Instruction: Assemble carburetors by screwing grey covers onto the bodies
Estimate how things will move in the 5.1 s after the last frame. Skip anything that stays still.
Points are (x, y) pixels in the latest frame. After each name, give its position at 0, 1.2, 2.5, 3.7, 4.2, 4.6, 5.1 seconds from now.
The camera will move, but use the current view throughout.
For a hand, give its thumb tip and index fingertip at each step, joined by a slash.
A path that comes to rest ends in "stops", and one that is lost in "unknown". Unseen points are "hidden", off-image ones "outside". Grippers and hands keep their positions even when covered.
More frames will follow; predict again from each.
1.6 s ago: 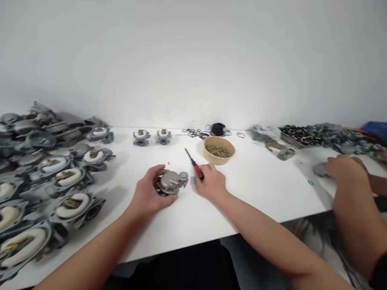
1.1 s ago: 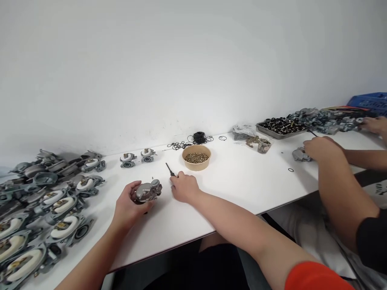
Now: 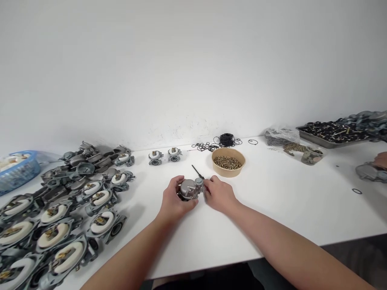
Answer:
carburetor with grey cover: (189, 189) (193, 195) (195, 195) stops
red and black screwdriver: (201, 177) (201, 177) (202, 178) (203, 182) (246, 170) (233, 139) (194, 166)
left hand: (195, 199)/(184, 178) (198, 208)/(190, 185) (199, 210)/(192, 186) (200, 210)/(192, 185) stops
right hand: (206, 190)/(203, 185) (210, 194)/(203, 185) (210, 194)/(203, 186) (216, 193)/(211, 190) (247, 173)/(256, 160) (233, 131)/(241, 107) (193, 160)/(195, 137)

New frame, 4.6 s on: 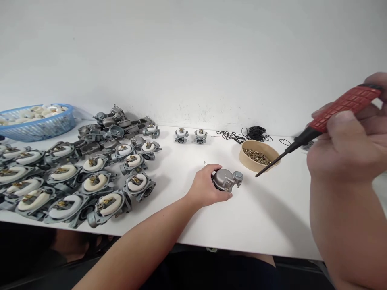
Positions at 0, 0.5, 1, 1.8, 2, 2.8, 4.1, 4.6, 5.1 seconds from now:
red and black screwdriver: (320, 125) (253, 148) (249, 153) (249, 154) (249, 153) hidden (251, 152) (253, 155) (245, 158)
right hand: (331, 114)/(361, 82) (255, 141)/(269, 114) (253, 143)/(262, 118) (251, 145)/(265, 120) (251, 146)/(265, 120) unknown

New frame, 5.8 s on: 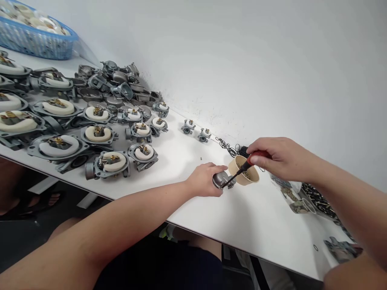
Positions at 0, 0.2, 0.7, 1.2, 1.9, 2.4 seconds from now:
right hand: (253, 158)/(250, 159) (252, 161)/(251, 162) (258, 165)/(256, 165) (255, 162)/(254, 159) (258, 164)/(255, 161) (257, 164)/(257, 162)

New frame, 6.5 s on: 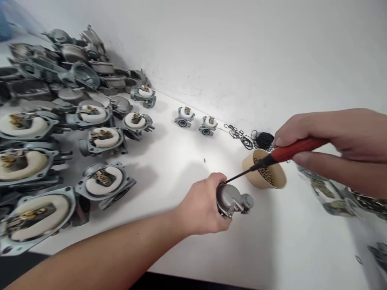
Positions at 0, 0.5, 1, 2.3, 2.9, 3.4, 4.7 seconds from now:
right hand: (294, 153)/(282, 156) (291, 155)/(285, 152) (289, 163)/(285, 151) (277, 152)/(276, 148) (282, 155)/(282, 150) (286, 153)/(283, 145) (281, 153)/(277, 148)

